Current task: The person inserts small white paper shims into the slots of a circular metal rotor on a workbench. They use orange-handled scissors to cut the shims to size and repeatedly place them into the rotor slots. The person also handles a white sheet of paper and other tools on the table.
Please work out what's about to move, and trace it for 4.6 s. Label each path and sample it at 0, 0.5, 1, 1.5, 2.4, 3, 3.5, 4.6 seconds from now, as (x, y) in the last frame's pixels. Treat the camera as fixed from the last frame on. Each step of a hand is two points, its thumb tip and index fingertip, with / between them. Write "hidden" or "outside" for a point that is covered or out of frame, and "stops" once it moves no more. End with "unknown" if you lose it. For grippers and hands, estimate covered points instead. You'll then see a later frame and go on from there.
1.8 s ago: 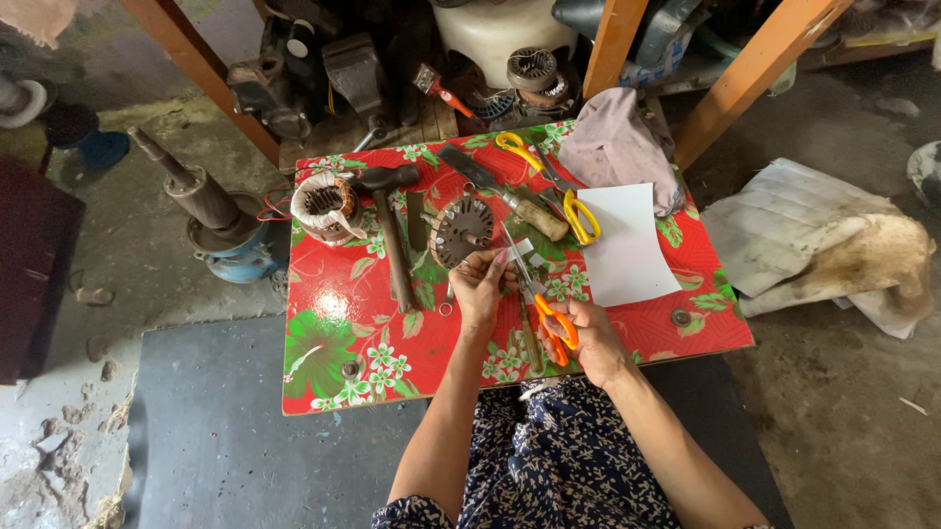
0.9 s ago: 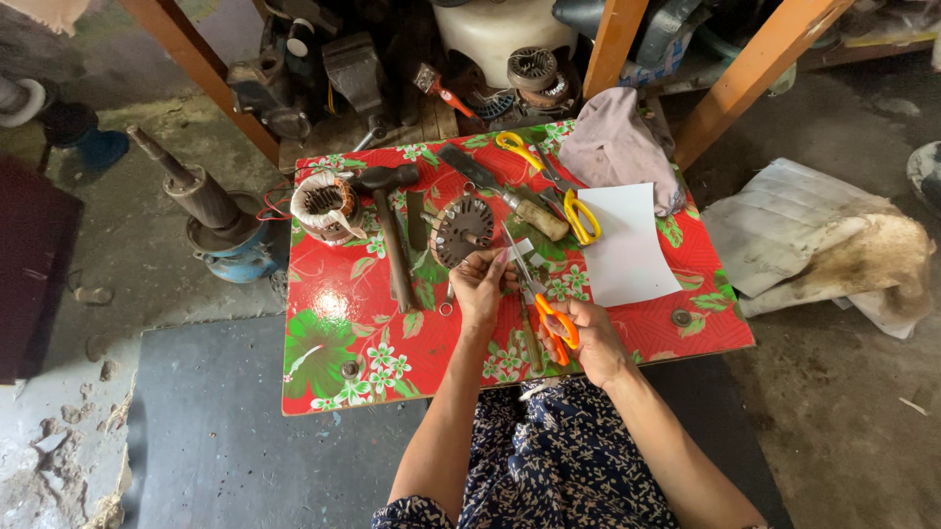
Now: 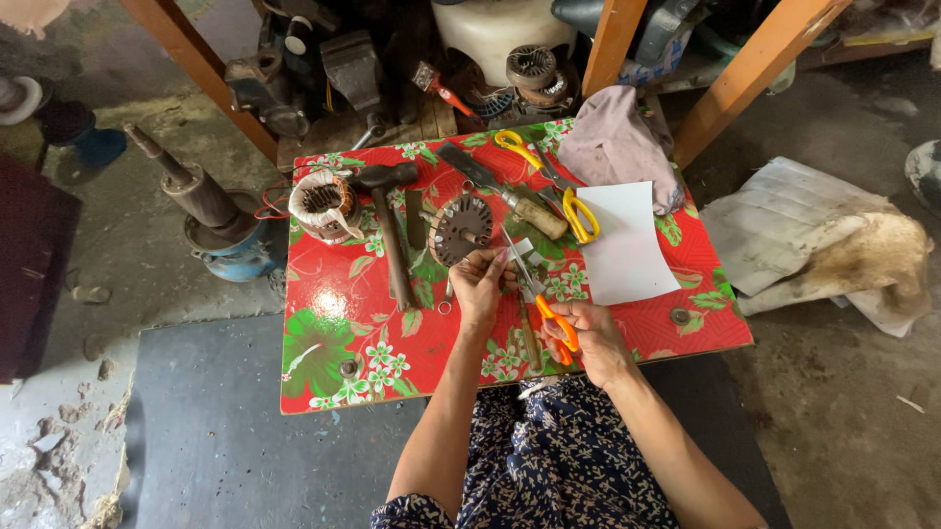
orange-handled scissors: (544, 306) (555, 308) (604, 289) (617, 308) stops
left hand: (501, 254)/(506, 253) (503, 251)/(506, 253) (505, 257)/(503, 246) (512, 256)/(512, 250) (511, 261)/(504, 249) (506, 262)/(502, 253) (504, 255)/(499, 242) (519, 263)/(514, 249)
right hand: (549, 322)/(544, 314) (560, 330)/(556, 304) (631, 303)/(618, 290) (541, 230)/(536, 220) (550, 259)/(517, 241) (535, 257)/(525, 244) (526, 259)/(523, 240) (540, 242)/(537, 236)

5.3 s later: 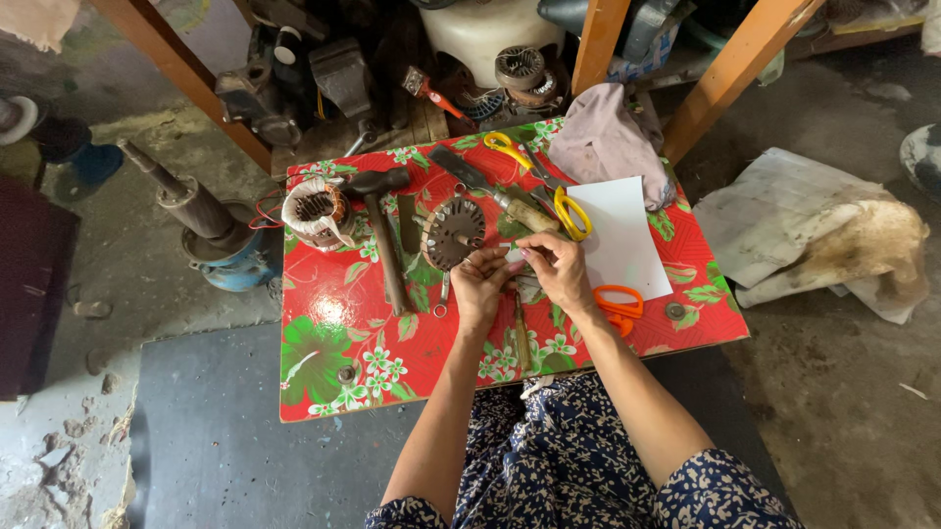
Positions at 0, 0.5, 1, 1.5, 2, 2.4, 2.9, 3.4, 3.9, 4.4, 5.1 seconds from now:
orange-handled scissors: (609, 306) (609, 306) (609, 306) (609, 306) (609, 306) (609, 306) (609, 306) (587, 298) (585, 308) (594, 323) (554, 304)
right hand: (525, 251)/(520, 242) (522, 254)/(526, 245) (523, 255)/(529, 249) (523, 256)/(524, 245) (523, 257)/(527, 245) (524, 258)/(527, 242) (522, 257)/(523, 240) (629, 320)/(605, 288) (620, 342)/(609, 307) (603, 351)/(593, 321) (566, 329)/(556, 323)

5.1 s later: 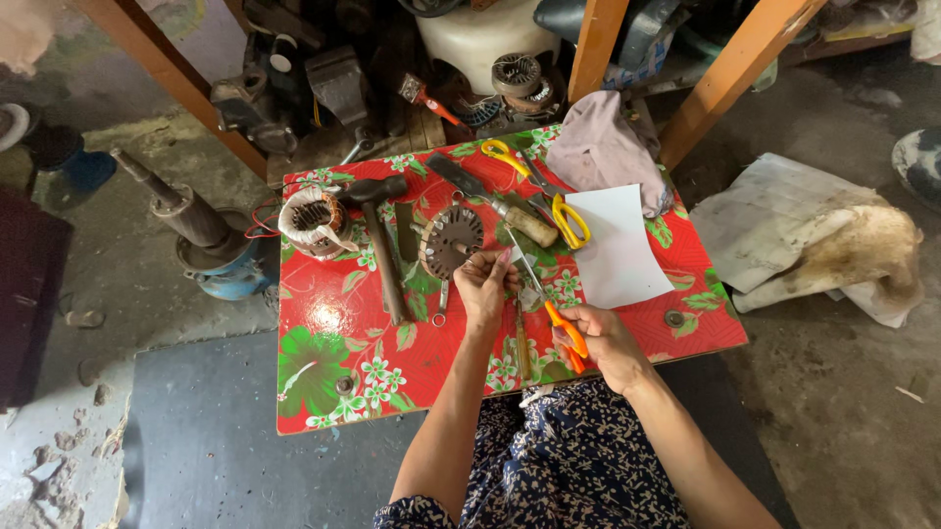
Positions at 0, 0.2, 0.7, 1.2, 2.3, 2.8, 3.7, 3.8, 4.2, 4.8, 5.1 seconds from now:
orange-handled scissors: (551, 309) (551, 308) (548, 305) (551, 308) (606, 283) (609, 292) (591, 289) (600, 293) (617, 289) stops
small white paper shim: (512, 254) (512, 255) (510, 256) (511, 257) (524, 270) (517, 265) stops
left hand: (504, 256)/(506, 259) (504, 256)/(508, 259) (507, 256)/(509, 260) (507, 257)/(509, 262) (526, 265)/(518, 263) (491, 271)/(494, 263) (485, 278)/(467, 266) (504, 274)/(493, 253) (509, 260)/(512, 263) (506, 258)/(509, 262) (501, 258)/(504, 262)
right hand: (563, 333)/(553, 327) (558, 330)/(551, 325) (554, 327)/(547, 323) (563, 331)/(553, 317) (594, 307)/(619, 295) (518, 271)/(522, 251) (522, 266)/(525, 263) (528, 260)/(530, 257) (527, 261)/(524, 254) stops

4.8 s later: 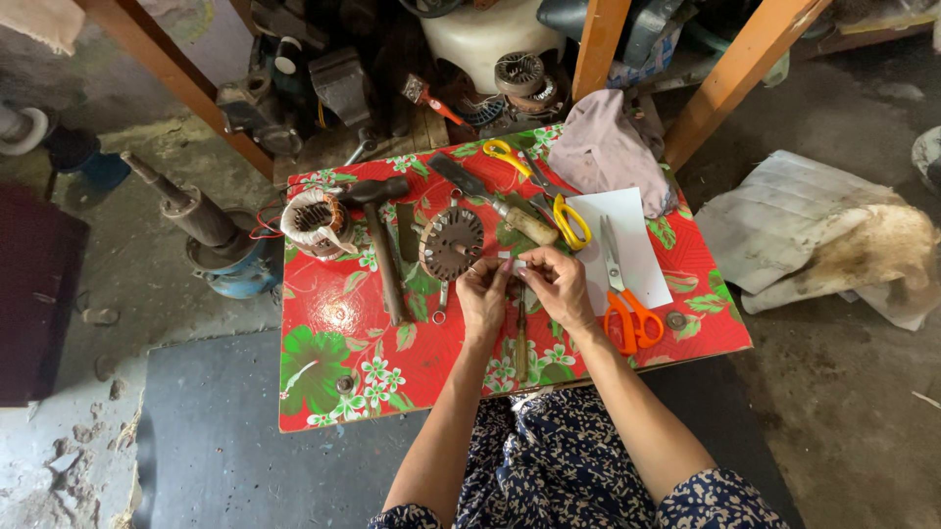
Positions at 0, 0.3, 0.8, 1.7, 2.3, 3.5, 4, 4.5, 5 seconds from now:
round slotted metal rotor: (451, 244) (451, 244) (451, 244) (451, 244) (452, 242) (475, 251) stops
left hand: (509, 262)/(511, 265) (503, 262)/(506, 266) (503, 261)/(508, 270) (507, 268)/(507, 266) (465, 258)/(443, 237) (457, 257)/(447, 243) (452, 255)/(452, 253) (455, 251)/(451, 249) (475, 277)/(459, 279)

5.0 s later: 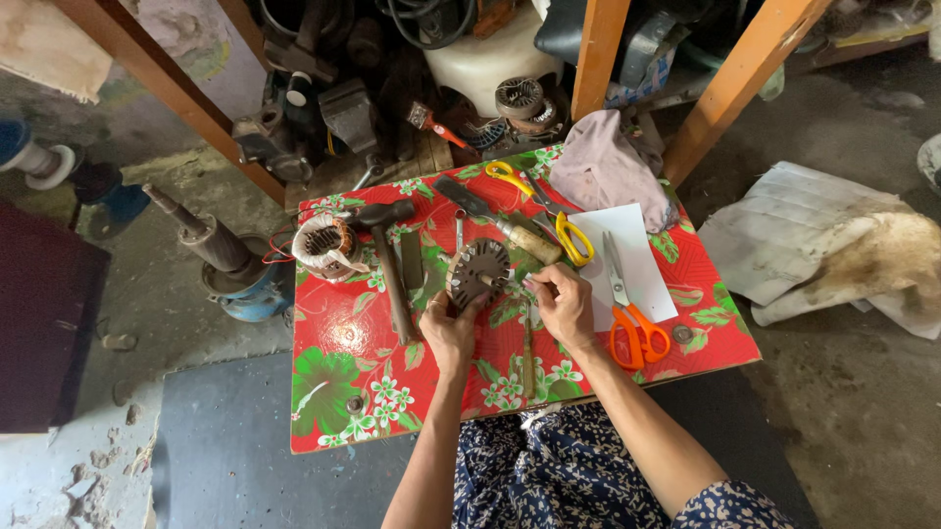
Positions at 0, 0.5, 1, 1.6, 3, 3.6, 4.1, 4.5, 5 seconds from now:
small white paper shim: (528, 281) (524, 285) (476, 259) (466, 258) (465, 258) (466, 254) hidden hidden hidden
left hand: (482, 296)/(466, 299) (478, 277)/(463, 276) (482, 276)/(473, 273) stops
right hand: (530, 279)/(535, 280) (527, 284)/(533, 282) (483, 254)/(487, 250) (476, 253)/(477, 251) (469, 255)/(475, 252) (470, 250)/(474, 250) (479, 256)/(475, 254) stops

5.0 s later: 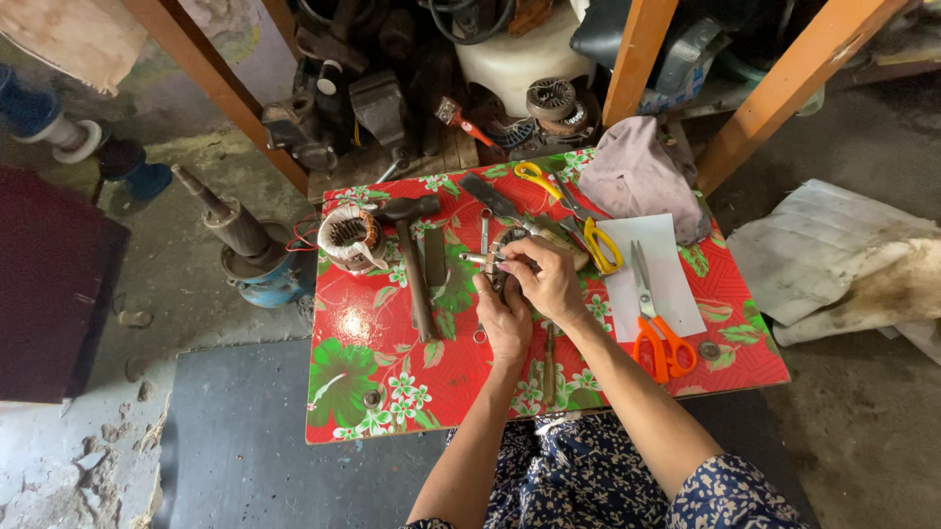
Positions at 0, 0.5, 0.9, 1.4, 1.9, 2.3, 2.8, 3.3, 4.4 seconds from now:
left hand: (509, 277)/(500, 279) (508, 277)/(499, 278) (508, 277)/(499, 277) (508, 276)/(500, 276) (508, 276)/(499, 279) (508, 275)/(498, 278) (510, 277)/(480, 252) stops
right hand: (506, 259)/(507, 250) (508, 258)/(509, 256) (509, 256)/(510, 255) (504, 256)/(503, 249) (509, 251)/(507, 250) (506, 253)/(503, 249) (512, 279)/(512, 256) (506, 284)/(504, 256) (504, 288)/(507, 254)

